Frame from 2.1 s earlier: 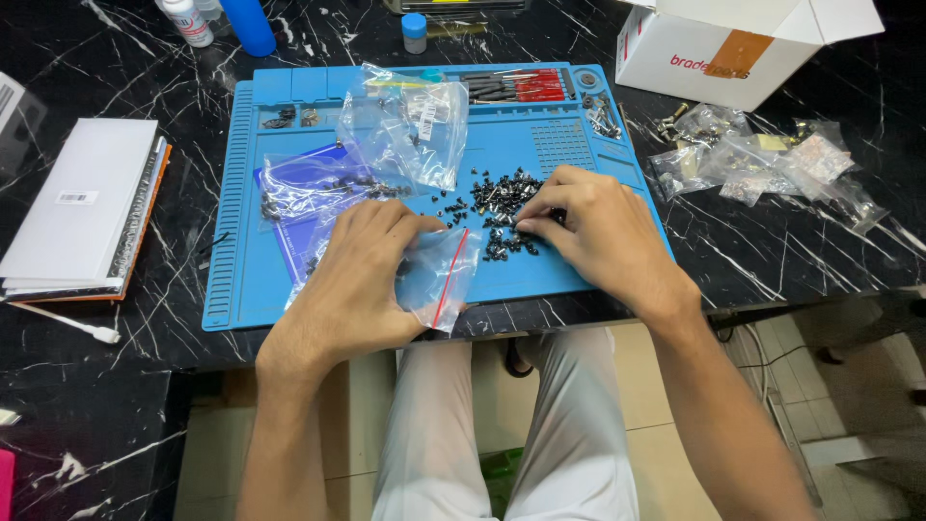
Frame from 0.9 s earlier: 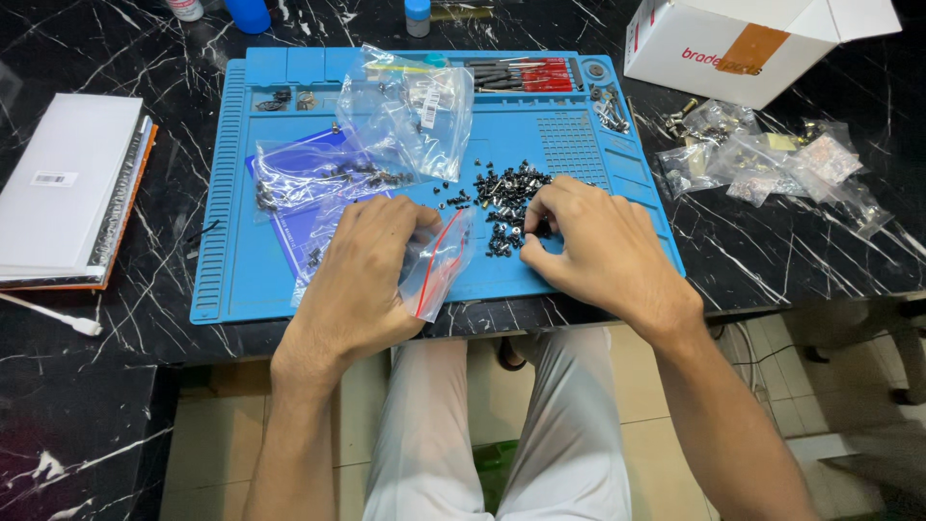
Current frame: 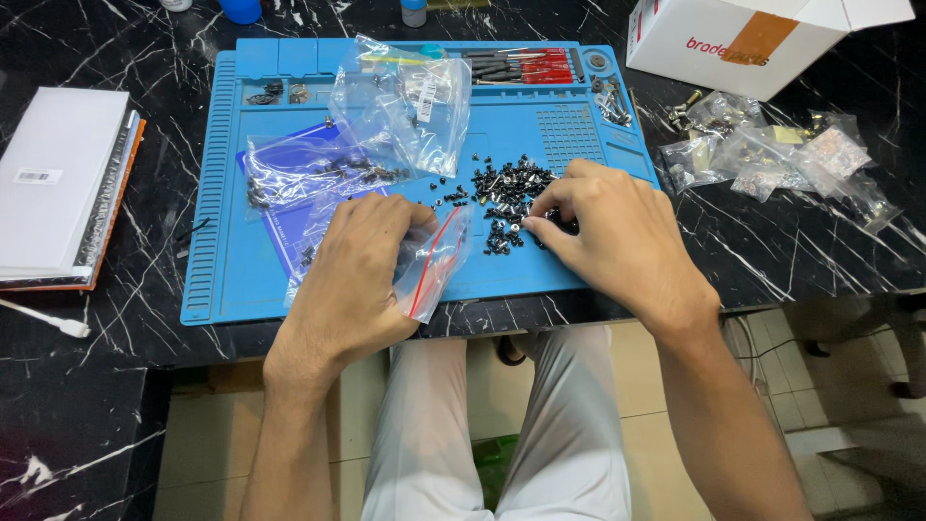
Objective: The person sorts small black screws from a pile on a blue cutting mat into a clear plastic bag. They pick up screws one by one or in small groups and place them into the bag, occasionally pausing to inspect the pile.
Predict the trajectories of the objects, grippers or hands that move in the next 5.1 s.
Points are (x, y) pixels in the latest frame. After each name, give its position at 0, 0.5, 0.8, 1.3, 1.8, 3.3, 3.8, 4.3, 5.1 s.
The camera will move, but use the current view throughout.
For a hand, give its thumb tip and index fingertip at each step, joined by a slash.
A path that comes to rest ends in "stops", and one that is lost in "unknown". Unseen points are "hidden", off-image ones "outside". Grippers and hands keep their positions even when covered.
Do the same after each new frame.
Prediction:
small screw: hidden (521, 208) (439, 244) hidden hidden hidden hidden hidden hidden
right hand: (532, 224)/(537, 225) (530, 211)/(531, 212) (443, 253)/(436, 248) (530, 221)/(526, 218) (520, 228)/(529, 222) (533, 207)/(526, 204) (514, 216)/(522, 213) (523, 197)/(527, 194) (488, 195)/(481, 191)

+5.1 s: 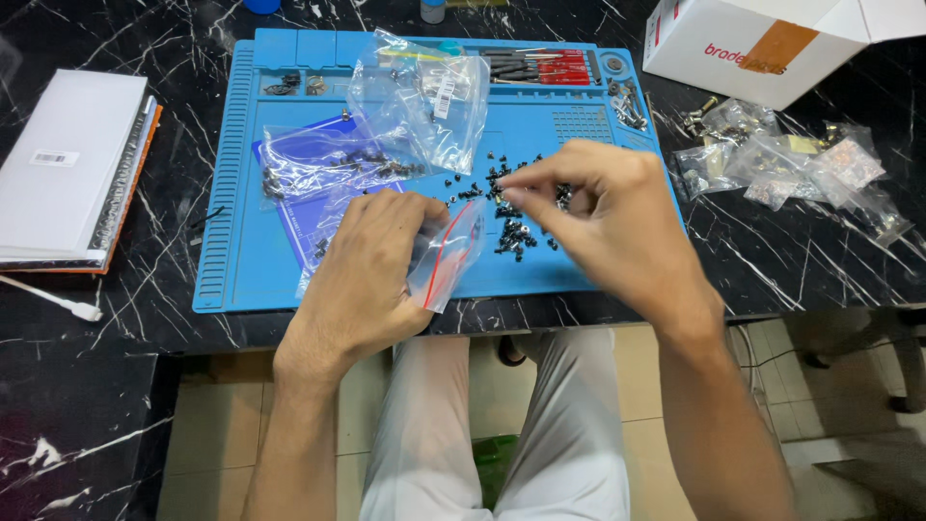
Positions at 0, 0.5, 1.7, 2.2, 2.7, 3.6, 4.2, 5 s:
left hand: (458, 254)/(444, 232) (459, 255)/(445, 229) (457, 254)/(444, 229) (452, 262)/(446, 235) (454, 266)/(449, 231) (445, 270)/(447, 231) stops
right hand: (507, 194)/(500, 190) (547, 214)/(538, 214) (527, 202)/(532, 205) (514, 198)/(507, 187) (513, 204)/(515, 201) (519, 209)/(511, 200) (516, 211)/(521, 204) (523, 204)/(529, 196)

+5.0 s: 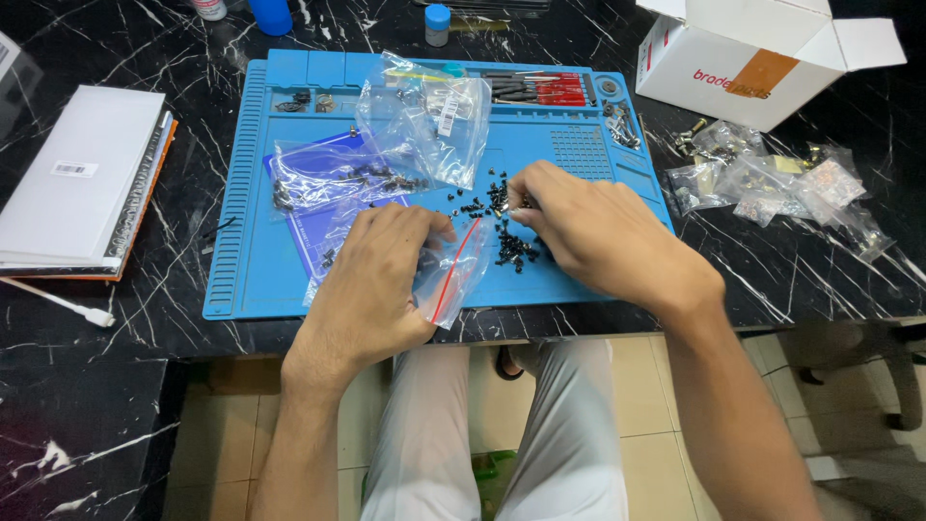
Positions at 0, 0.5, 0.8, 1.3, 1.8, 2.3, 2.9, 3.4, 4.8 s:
small screw: hidden hidden hidden hidden (531, 219) (538, 204) (468, 257) hidden hidden
right hand: (523, 218)/(528, 212) (471, 259)/(465, 241) (530, 202)/(528, 199) (545, 208)/(542, 204) (539, 224)/(537, 217) (545, 207)/(547, 201) (471, 264)/(471, 259) (537, 227)/(535, 222) (569, 238)/(561, 224)

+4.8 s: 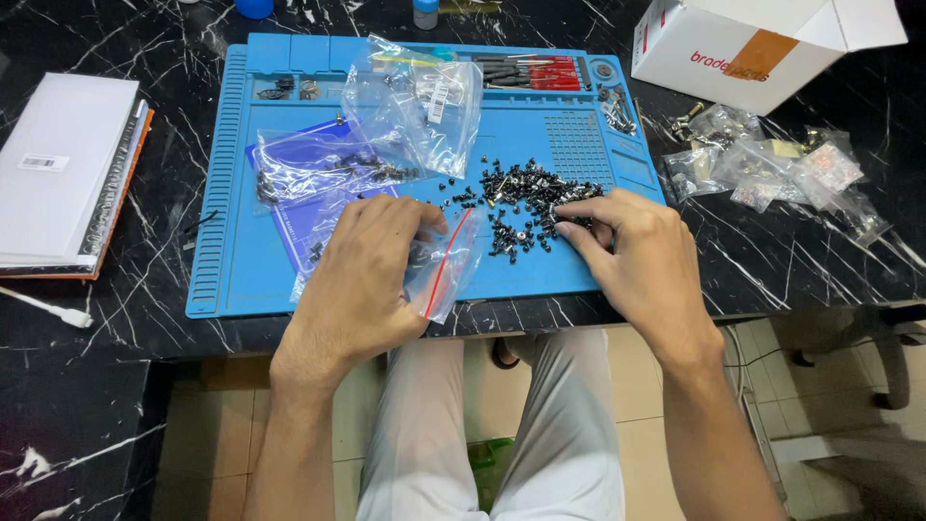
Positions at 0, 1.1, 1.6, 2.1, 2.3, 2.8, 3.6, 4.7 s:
small screw: hidden hidden (544, 205) (557, 196) (554, 196) (548, 193) (484, 244) hidden
right hand: (563, 227)/(554, 214) (552, 211)/(557, 199) (551, 205)/(551, 207) (562, 199)/(558, 202) (560, 198)/(556, 203) (560, 188)/(560, 190) (489, 244)/(482, 253) (575, 163)/(570, 175)

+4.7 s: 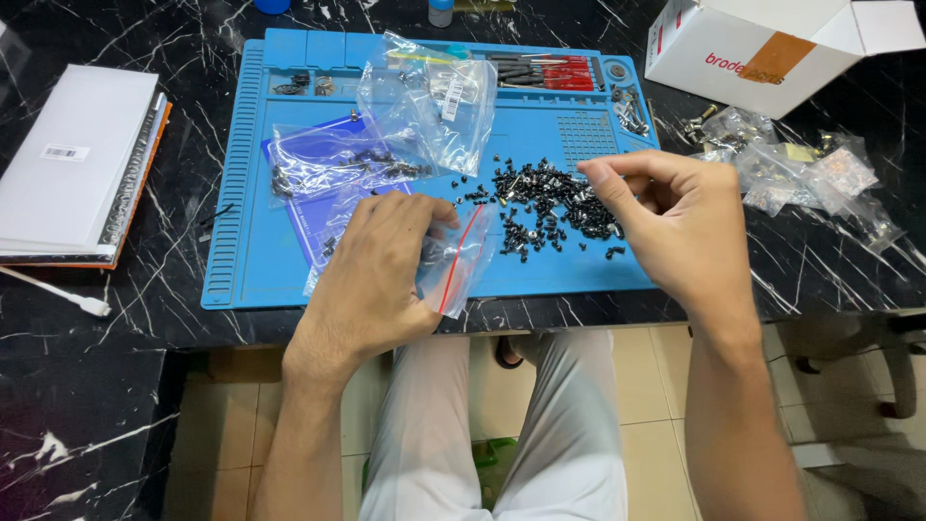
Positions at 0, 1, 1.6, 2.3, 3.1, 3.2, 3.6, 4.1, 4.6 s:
clear zip bag with red seal: (456, 260) (456, 261) (451, 265) (505, 259) stops
left hand: (454, 269)/(452, 228) (462, 270)/(456, 227) (467, 256)/(454, 235) (521, 248)/(504, 227) (522, 259)/(503, 232) (523, 258)/(503, 234) stops
right hand: (589, 167)/(584, 179) (544, 226)/(541, 224) (579, 230)/(574, 221) (614, 214)/(621, 198) (615, 216)/(620, 208) (614, 218)/(619, 212) (626, 207)/(626, 209) (610, 207)/(608, 208) (628, 206)/(620, 207)

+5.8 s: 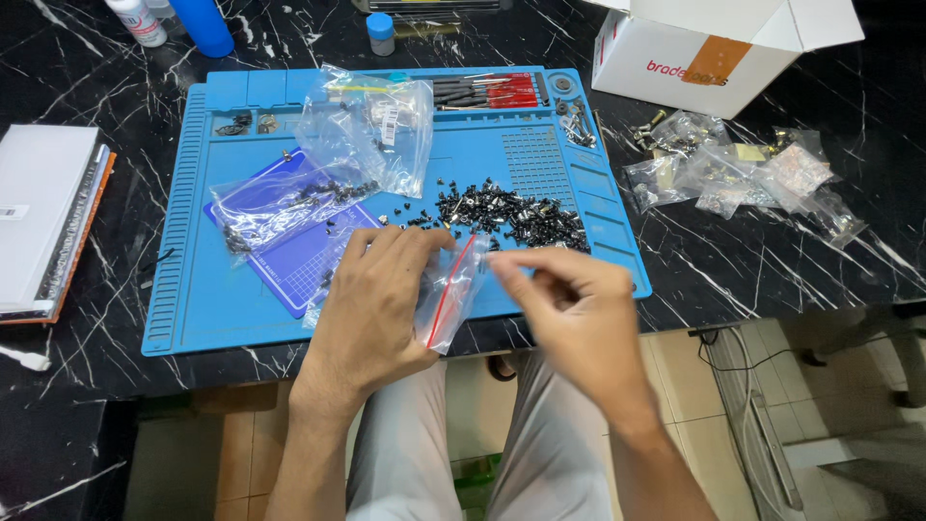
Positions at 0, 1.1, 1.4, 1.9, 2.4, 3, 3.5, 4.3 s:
small screw: hidden (534, 218) (458, 276) hidden hidden hidden hidden hidden
right hand: (498, 268)/(488, 263) (537, 220)/(536, 219) (463, 286)/(462, 276) (596, 218)/(591, 215) (566, 235)/(560, 227) (550, 241)/(555, 242) (545, 232)/(550, 242) (537, 223)/(533, 225)

